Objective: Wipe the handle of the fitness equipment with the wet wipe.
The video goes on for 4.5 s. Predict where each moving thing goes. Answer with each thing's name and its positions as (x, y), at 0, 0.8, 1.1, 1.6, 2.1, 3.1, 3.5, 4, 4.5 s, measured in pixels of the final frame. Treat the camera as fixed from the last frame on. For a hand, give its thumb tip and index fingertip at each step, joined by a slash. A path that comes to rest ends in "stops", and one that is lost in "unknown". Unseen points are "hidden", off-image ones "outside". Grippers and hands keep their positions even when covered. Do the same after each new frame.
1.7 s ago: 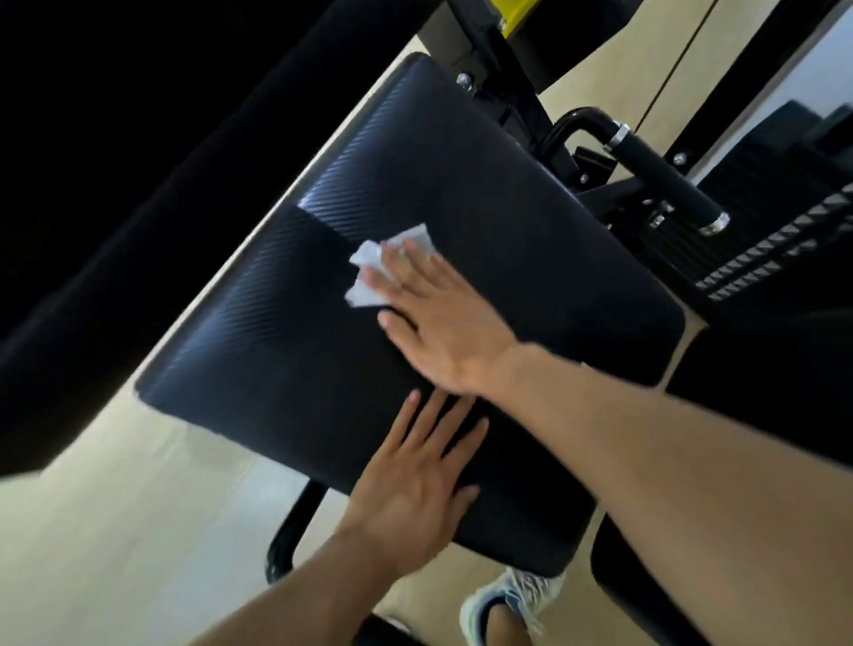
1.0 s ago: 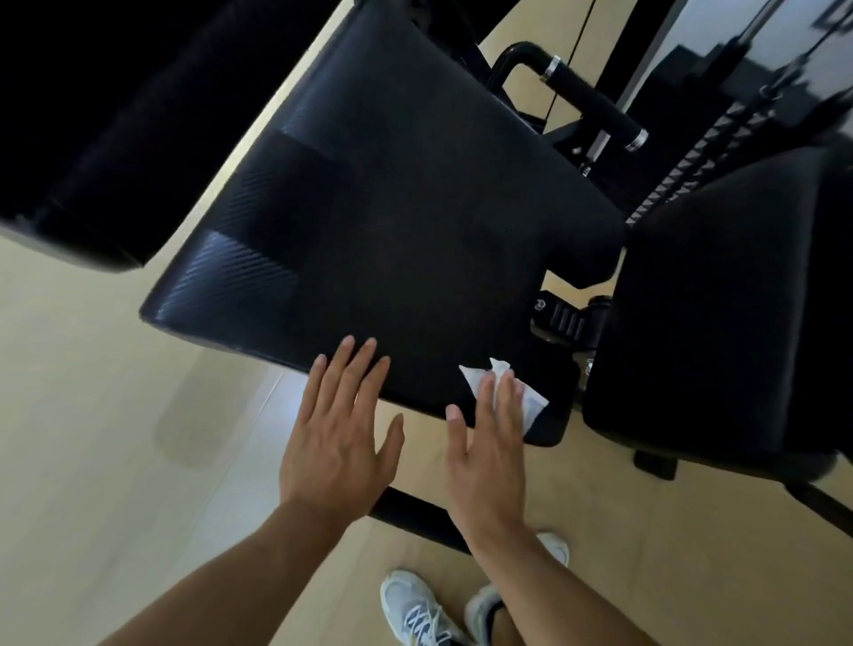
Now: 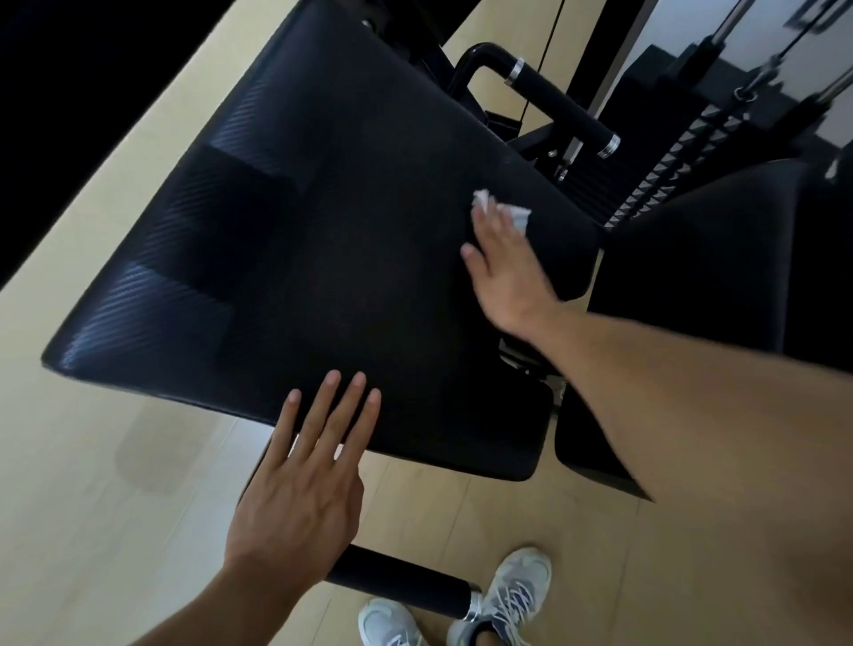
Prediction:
white wet wipe: (501, 213) (372, 320) (447, 189) (399, 370) (465, 381) (386, 389) (303, 323) (129, 341) (227, 291)
left hand: (347, 468)/(360, 392) (331, 467)/(349, 387) (331, 472)/(364, 394) (321, 467)/(353, 396) (344, 471)/(361, 408) (335, 455)/(350, 388) (217, 429)/(119, 416) (103, 458)/(43, 422) (247, 454)/(227, 380)
right hand: (468, 243)/(482, 203) (362, 395)/(353, 333) (411, 227)/(427, 182) (374, 412)/(387, 356) (417, 410)/(455, 364) (343, 451)/(364, 383) (277, 383)/(284, 314) (132, 411)/(119, 341) (223, 354)/(211, 295)

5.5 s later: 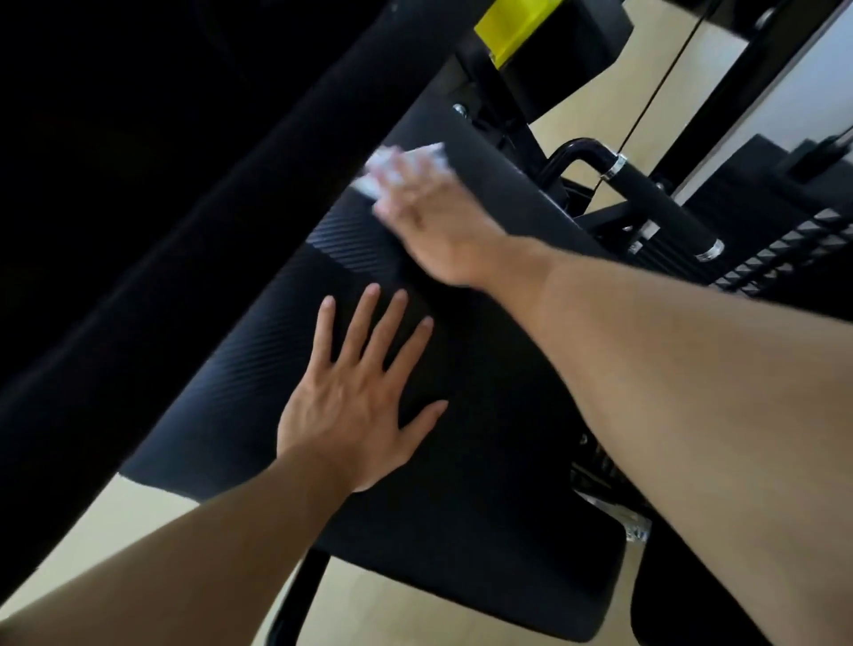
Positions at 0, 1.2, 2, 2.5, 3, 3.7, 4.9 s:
white wet wipe: (400, 165) (411, 223) (415, 320) (187, 397) (227, 540) outside outside
left hand: (441, 397)/(420, 316) (437, 396)/(416, 321) (235, 539)/(236, 468) (175, 554)/(156, 469) (220, 551)/(210, 478) outside outside
right hand: (383, 209)/(371, 176) (425, 259)/(409, 215) (370, 345)/(401, 298) (197, 458)/(208, 383) (269, 299)/(296, 246) outside outside

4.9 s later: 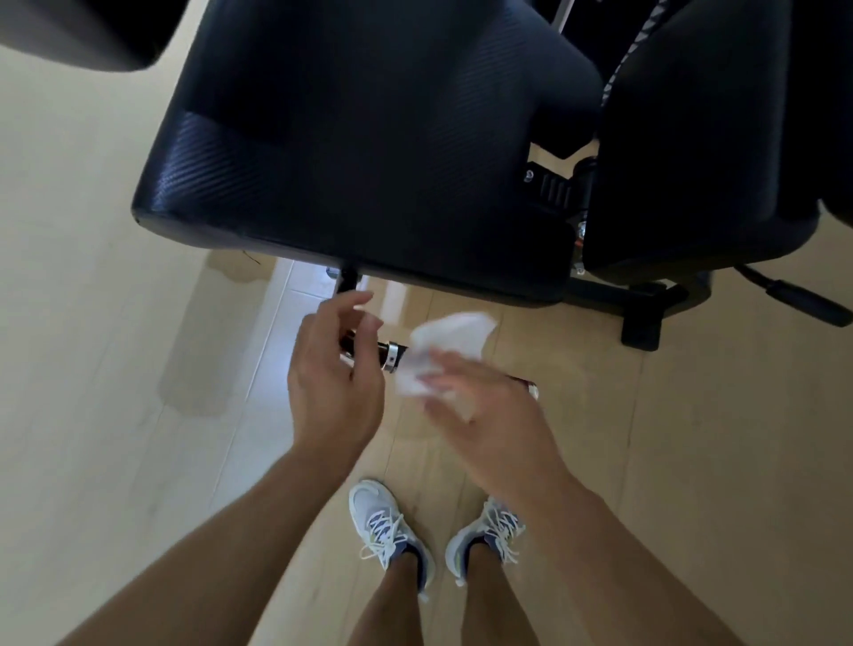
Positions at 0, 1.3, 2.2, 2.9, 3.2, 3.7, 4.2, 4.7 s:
white wet wipe: (443, 349) (421, 373) (403, 367) (442, 374) (402, 368) (395, 370) (396, 370) (474, 384)
left hand: (363, 321)/(369, 297) (384, 284)/(385, 308) (385, 284)/(385, 312) (386, 284)/(384, 315) (380, 296)/(374, 324) stops
right hand: (412, 393)/(408, 381) (416, 382)/(422, 349) (401, 378)/(411, 359) (437, 381)/(439, 347) (390, 381)/(392, 348) (387, 373)/(389, 347) (392, 370)/(395, 348) (464, 389)/(470, 356)

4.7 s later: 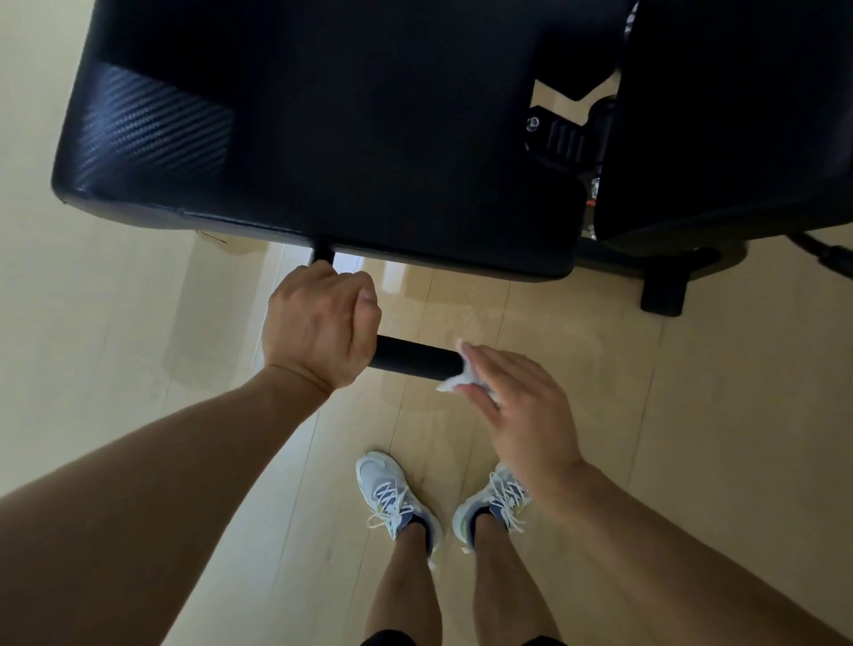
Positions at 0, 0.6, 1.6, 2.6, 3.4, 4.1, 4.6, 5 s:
white wet wipe: (465, 373) (379, 357) (454, 376) (391, 357) (486, 390) (361, 366) (555, 412) outside
left hand: (356, 283)/(354, 311) (353, 283)/(350, 309) (358, 285)/(354, 312) (356, 288)/(353, 314) (359, 286)/(354, 312) (341, 280)/(360, 275) (336, 296)/(359, 276) outside/(387, 606)
right hand: (453, 380)/(461, 341) (363, 358)/(370, 319) (429, 392)/(436, 330) (389, 376)/(394, 341) (490, 374)/(472, 335) (360, 372)/(351, 338) (582, 426)/(553, 382) outside/(403, 558)

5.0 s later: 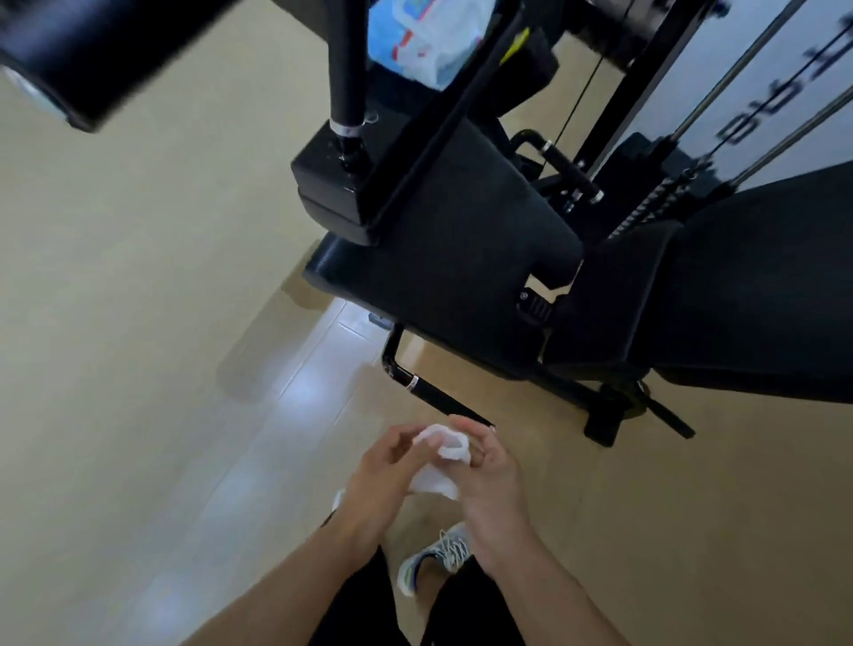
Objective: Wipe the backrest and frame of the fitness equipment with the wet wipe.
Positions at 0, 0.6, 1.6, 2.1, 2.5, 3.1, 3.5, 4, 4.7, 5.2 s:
white wet wipe: (439, 461) (304, 321) (366, 154) (373, 34) (338, 88) (341, 67) (331, 77) (336, 40) (339, 41) (338, 25)
left hand: (444, 435)/(440, 431) (269, 302)/(285, 319) (339, 119)/(353, 121) (316, 119)/(324, 99) (304, 96)/(319, 56) (308, 142)/(325, 62) (343, 95)/(342, 43) (311, 31)/(291, 14) (345, 18)/(360, 34) outside
right hand: (426, 458)/(443, 428) (318, 290)/(319, 304) (415, 112)/(378, 152) (363, 60)/(348, 36) (331, 65)/(372, 34) (314, 16)/outside (323, 51)/(323, 31) (327, 46)/(352, 17) (328, 62)/(353, 38) (316, 39)/(347, 15)

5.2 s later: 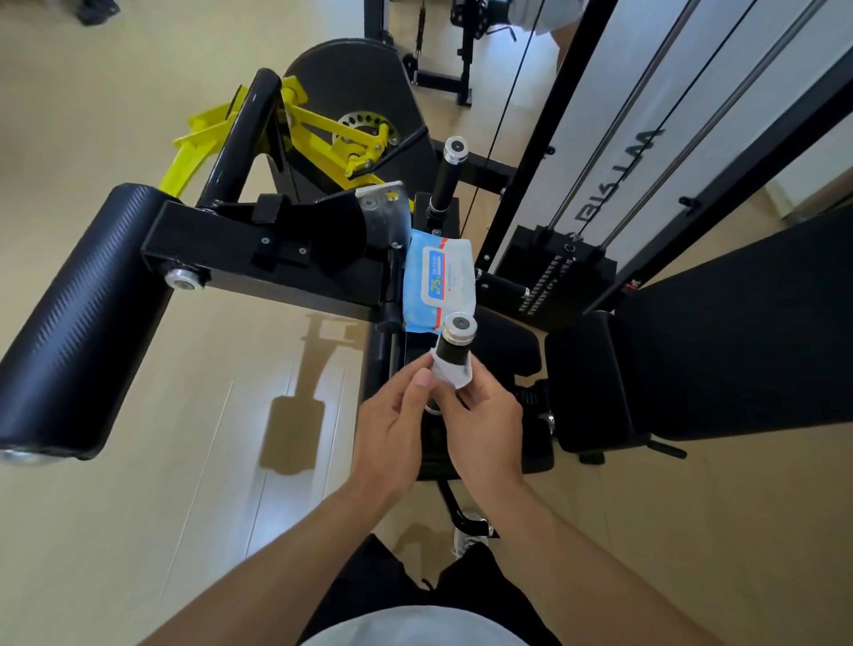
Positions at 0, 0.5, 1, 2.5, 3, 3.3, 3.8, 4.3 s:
white wet wipe: (452, 372) (459, 351) (452, 370) (439, 341) (444, 350) (424, 403) (427, 386) (477, 402)
left hand: (426, 366)/(442, 347) (429, 344)/(453, 327) (399, 372)/(433, 368) (366, 396)/(389, 395) (372, 391)/(397, 394) (371, 393)/(400, 401) (366, 400)/(395, 405) (445, 444)/(479, 471)
right hand: (428, 378)/(438, 349) (443, 355)/(450, 329) (439, 377)/(453, 340) (433, 334)/(452, 310) (445, 345)/(461, 314) (426, 392)/(431, 378) (423, 377)/(439, 364) (483, 397)/(473, 390)

